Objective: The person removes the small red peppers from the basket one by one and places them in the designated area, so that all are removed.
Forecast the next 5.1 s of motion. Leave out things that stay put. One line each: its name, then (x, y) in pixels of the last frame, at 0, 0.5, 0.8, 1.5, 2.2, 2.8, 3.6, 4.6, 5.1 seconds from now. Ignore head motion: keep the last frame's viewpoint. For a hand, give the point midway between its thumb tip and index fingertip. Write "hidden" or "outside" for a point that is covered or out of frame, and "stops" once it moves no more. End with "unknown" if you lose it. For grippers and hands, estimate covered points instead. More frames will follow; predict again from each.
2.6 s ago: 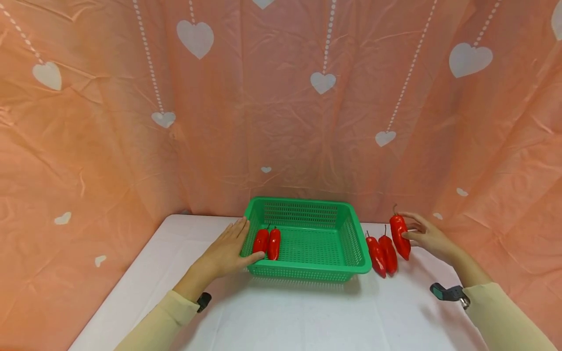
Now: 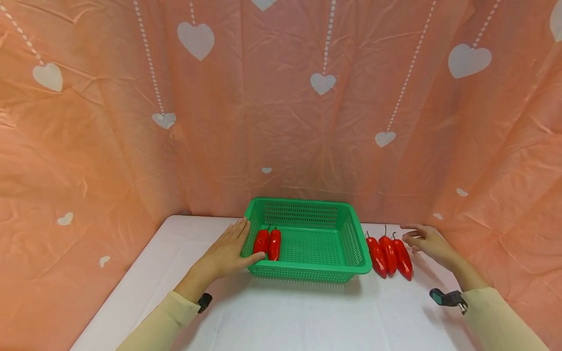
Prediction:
right hand: (399, 235) (384, 223) (373, 215) (344, 206) (326, 200) (306, 205) (286, 216) (275, 233) (272, 237)

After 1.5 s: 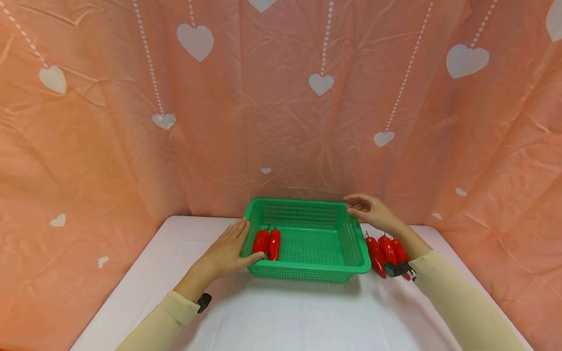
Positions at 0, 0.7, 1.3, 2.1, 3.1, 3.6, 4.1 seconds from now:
right hand: (343, 206) (325, 200) (306, 205) (286, 216) (274, 233) (272, 237) (270, 239)

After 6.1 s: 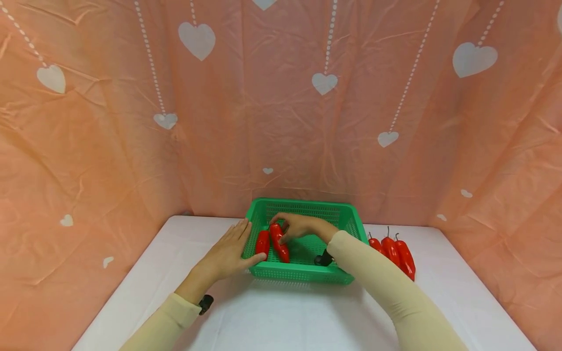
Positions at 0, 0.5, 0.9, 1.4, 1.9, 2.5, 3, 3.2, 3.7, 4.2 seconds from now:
red pepper: (279, 243) (284, 234) (291, 226) (310, 218) (334, 216) (364, 216) (387, 222) (394, 226) (410, 237) (422, 249)
right hand: (271, 235) (276, 223) (283, 215) (304, 206) (329, 203) (361, 204) (386, 208) (394, 212) (408, 224) (417, 235)

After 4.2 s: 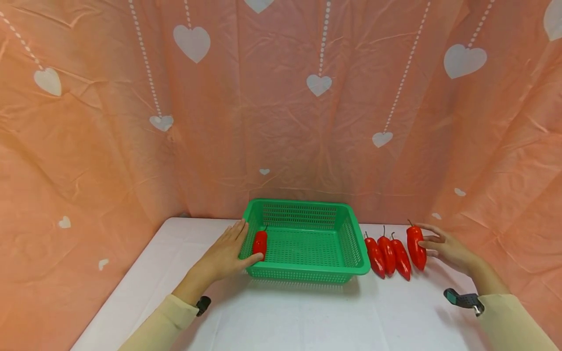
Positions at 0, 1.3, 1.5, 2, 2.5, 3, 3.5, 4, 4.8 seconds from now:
red pepper: (416, 248) (415, 260) stops
right hand: (412, 234) (410, 247) (410, 247) (413, 243) (406, 230) (385, 219) (365, 209) (343, 202) (310, 198)

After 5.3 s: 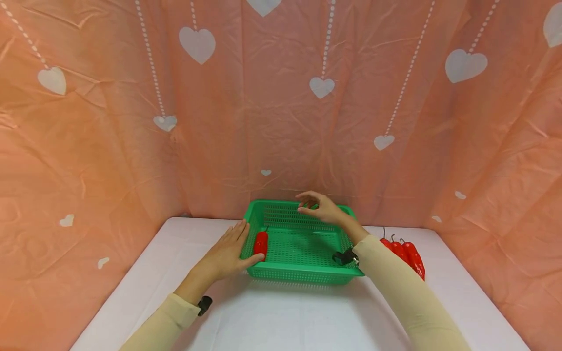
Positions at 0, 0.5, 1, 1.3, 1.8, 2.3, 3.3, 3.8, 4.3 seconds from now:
right hand: (294, 204) (280, 212) (268, 219) (264, 225) (259, 235) (258, 239) (257, 242) (257, 241) (259, 236)

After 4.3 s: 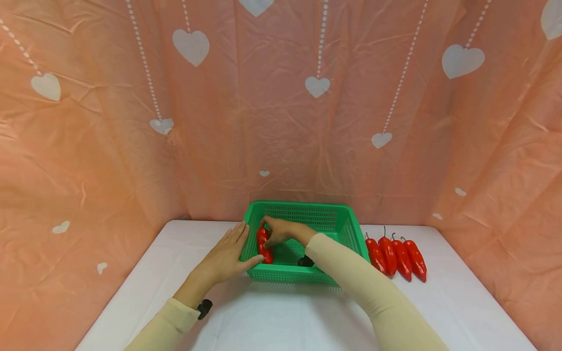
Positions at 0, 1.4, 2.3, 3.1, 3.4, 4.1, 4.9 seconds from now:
red pepper: (263, 246) (281, 223) (323, 213) (364, 217) (380, 219) (415, 236) (432, 255)
right hand: (258, 237) (273, 212) (316, 201) (361, 204) (377, 209) (414, 226) (428, 242)

